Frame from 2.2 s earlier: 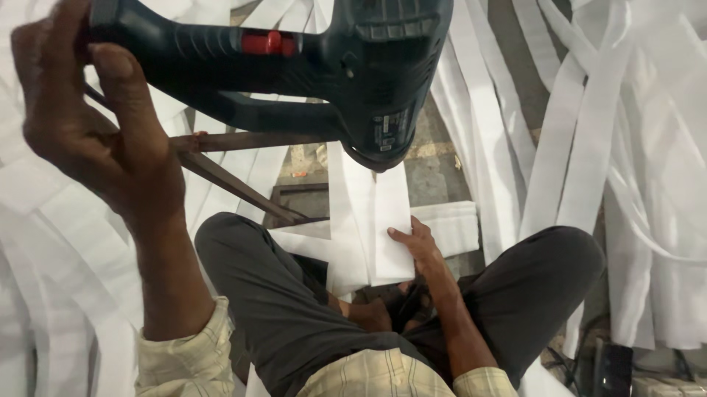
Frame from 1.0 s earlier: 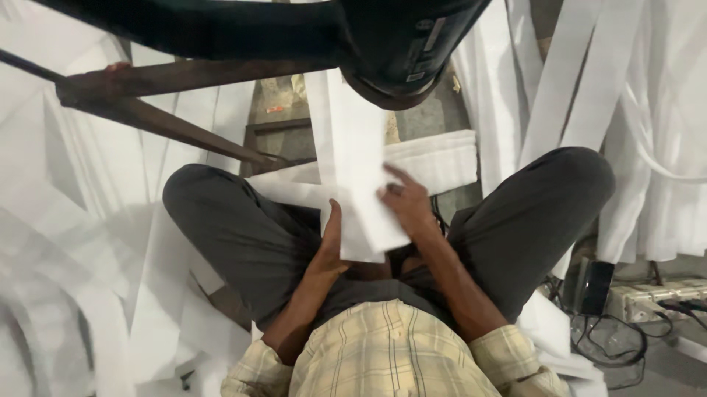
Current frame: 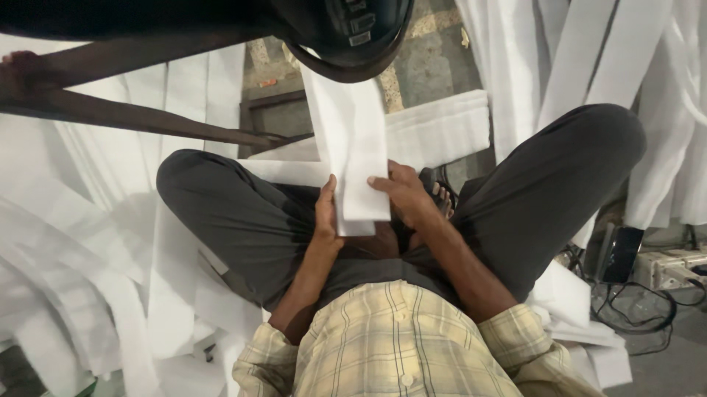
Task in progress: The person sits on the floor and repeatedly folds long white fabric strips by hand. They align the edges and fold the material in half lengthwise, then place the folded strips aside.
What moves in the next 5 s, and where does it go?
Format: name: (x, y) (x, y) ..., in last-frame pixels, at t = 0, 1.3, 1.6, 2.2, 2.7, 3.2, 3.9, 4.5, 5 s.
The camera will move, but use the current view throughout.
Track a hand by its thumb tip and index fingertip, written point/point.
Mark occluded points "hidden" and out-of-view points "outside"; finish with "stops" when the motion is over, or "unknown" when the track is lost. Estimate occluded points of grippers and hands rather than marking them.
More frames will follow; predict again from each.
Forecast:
white foam strip: (363, 149) (373, 151) (391, 156) (391, 155) (393, 153) (400, 154) (398, 154) (413, 132) (403, 139)
white foam strip: (329, 154) (337, 158) (355, 150) (357, 152) (359, 149) (363, 144) (362, 143) (377, 135) (377, 141)
left hand: (331, 177)/(352, 174) (343, 195)/(322, 156) (369, 221)/(348, 160) (364, 207)/(351, 160) (372, 205)/(348, 159) (373, 198)/(359, 157) (333, 207)/(357, 158) (303, 110)/(369, 80) (360, 106)/(362, 60)
right hand: (369, 179)/(364, 168) (389, 188)/(408, 144) (394, 203)/(400, 169) (395, 206)/(392, 176) (395, 204)/(390, 178) (395, 202)/(391, 184) (397, 200)/(392, 181) (410, 102)/(415, 77) (407, 103)/(415, 93)

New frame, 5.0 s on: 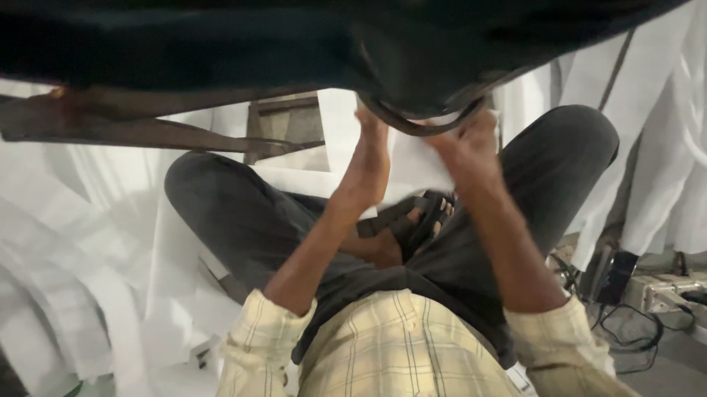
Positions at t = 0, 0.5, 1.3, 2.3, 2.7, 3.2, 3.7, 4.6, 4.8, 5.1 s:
white foam strip: (418, 160) (419, 159) (415, 151) (432, 164) (434, 172) (430, 183) (431, 188) (430, 182) (429, 178) (432, 173)
left hand: (379, 127)/(383, 80) (366, 199)/(384, 155) (360, 212)/(381, 165) (408, 180)/(386, 119) (416, 189)/(383, 133) (406, 176)/(381, 125) (406, 178)/(383, 127) (404, 171)/(384, 124) (397, 166)/(383, 127) (341, 137)/(380, 91)
right hand: (423, 125)/(431, 115) (410, 200)/(409, 182) (422, 204)/(413, 193) (441, 148)/(435, 111) (434, 152)/(432, 109) (429, 163)/(424, 118) (432, 164)/(430, 121) (430, 163)/(428, 117) (428, 162)/(426, 115) (425, 119)/(428, 76)

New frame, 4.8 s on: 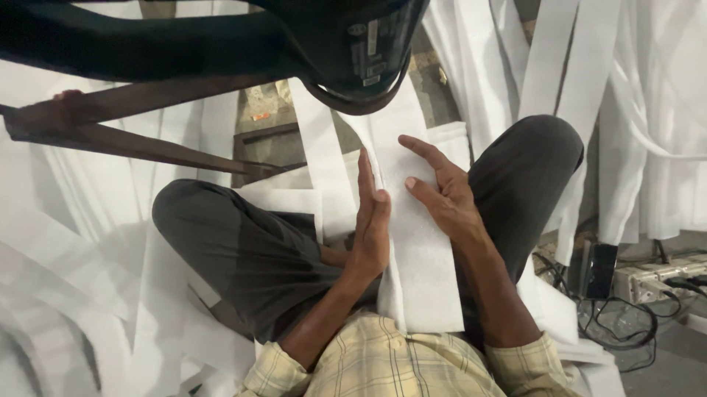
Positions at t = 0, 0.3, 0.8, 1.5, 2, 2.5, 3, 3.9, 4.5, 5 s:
white foam strip: (412, 198) (414, 194) (421, 184) (455, 196) (445, 211) (444, 205) (460, 192) (431, 220) stops
white foam strip: (379, 179) (380, 195) (389, 197) (421, 174) (412, 194) (414, 192) (420, 187) (389, 218) (394, 217) (399, 216)
left hand: (379, 189)/(364, 154) (323, 165)/(359, 120) (349, 151)/(357, 105) (443, 172)/(407, 136) (415, 195)/(394, 163) (398, 192)/(371, 165) (420, 176)/(389, 149) (411, 244)/(371, 193) (417, 250)/(374, 191) (424, 251)/(383, 194)
right hand: (409, 183)/(402, 139) (403, 143)/(402, 103) (396, 121)/(392, 95) (444, 166)/(436, 121) (432, 185)/(420, 149) (456, 219)/(433, 185) (493, 240)/(457, 210) (447, 234)/(428, 195) (443, 224)/(433, 187) (441, 229)/(432, 190)

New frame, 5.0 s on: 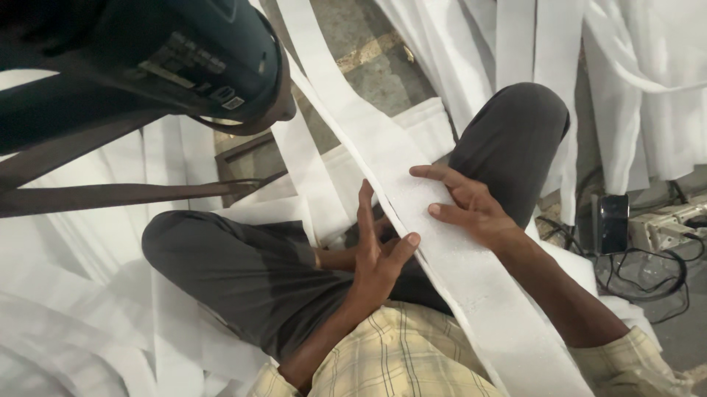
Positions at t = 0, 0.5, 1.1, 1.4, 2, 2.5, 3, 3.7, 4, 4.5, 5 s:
white foam strip: (418, 198) (411, 202) (389, 195) (378, 184) (395, 154) (425, 201) (434, 226) (417, 216) (411, 207) (428, 201) (420, 193)
white foam strip: (384, 204) (382, 204) (360, 200) (352, 193) (361, 167) (408, 225) (415, 244) (383, 211) (378, 202) (390, 208) (390, 200)
left hand: (414, 235)/(367, 184) (416, 241)/(364, 191) (391, 224)/(344, 189) (328, 229)/(330, 165) (273, 120)/(271, 89) (388, 161)/(349, 139) (387, 175)/(352, 161) (375, 216)/(357, 185) (366, 184)/(345, 166) (406, 224)/(368, 183) (415, 229)/(369, 183)
right hand: (430, 208)/(415, 171) (423, 207)/(408, 171) (402, 203)/(385, 168) (389, 182)/(373, 147) (333, 67)/(327, 50) (394, 163)/(378, 128) (399, 180)/(381, 148) (417, 182)/(392, 176) (426, 202)/(412, 163) (450, 196)/(431, 191) (425, 185)/(418, 142)

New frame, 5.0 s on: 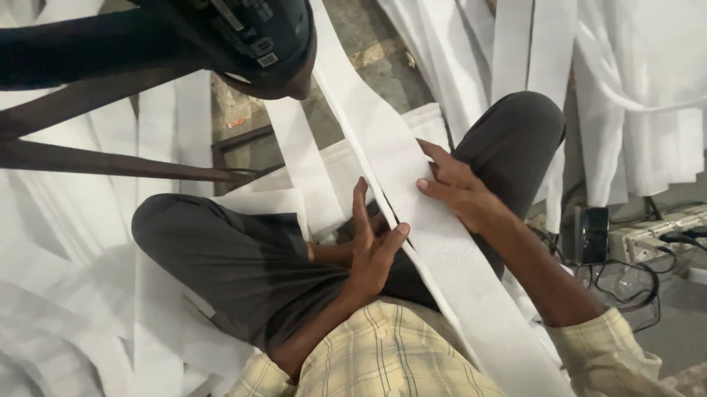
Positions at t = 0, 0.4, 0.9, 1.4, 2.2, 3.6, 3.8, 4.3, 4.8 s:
white foam strip: (411, 193) (399, 193) (382, 183) (387, 148) (412, 197) (416, 211) (417, 205) (427, 191) (422, 183)
white foam strip: (381, 198) (369, 193) (353, 186) (355, 159) (377, 174) (369, 194) (374, 197) (393, 196) (390, 188)
left hand: (405, 227)/(362, 181) (400, 226)/(357, 182) (372, 213)/(337, 170) (267, 136)/(298, 74) (394, 168)/(353, 140) (377, 187)/(366, 169) (386, 203)/(369, 182) (402, 211)/(369, 179) (403, 198)/(376, 163)
right hand: (417, 185)/(412, 143) (409, 187)/(403, 142) (389, 173)/(385, 121) (326, 44)/(328, 32) (395, 150)/(403, 105) (441, 256)/(427, 215) (465, 273)/(426, 225) (435, 185)/(431, 141) (433, 187)/(431, 129)

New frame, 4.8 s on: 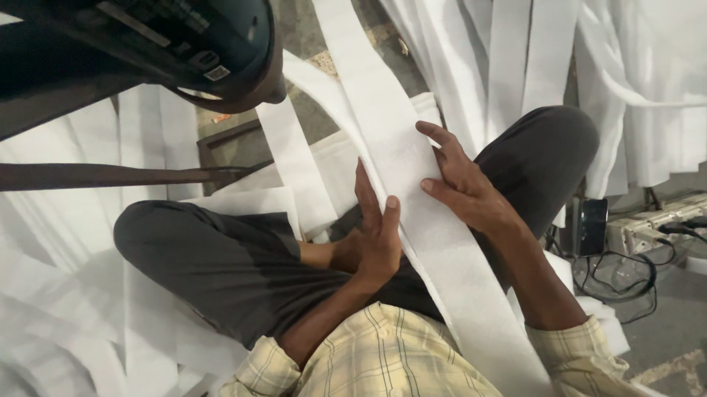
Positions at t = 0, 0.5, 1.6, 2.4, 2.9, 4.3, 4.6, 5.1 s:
white foam strip: (411, 182) (400, 178) (374, 158) (404, 202) (401, 202) (424, 188) (421, 190) (403, 191)
white foam strip: (378, 187) (367, 178) (341, 166) (366, 181) (364, 181) (388, 194) (389, 195) (373, 196)
left hand: (392, 198)/(363, 161) (381, 195)/(352, 160) (258, 128)/(260, 84) (374, 173)/(344, 145) (375, 182)/(340, 154) (414, 220)/(366, 164) (413, 218)/(367, 164) (397, 217)/(356, 172)
right hand: (422, 186)/(419, 125) (411, 180)/(403, 132) (350, 64)/(319, 40) (387, 171)/(383, 123) (391, 179)/(388, 135) (425, 187)/(437, 115) (424, 187)/(424, 126) (405, 179)/(394, 137)

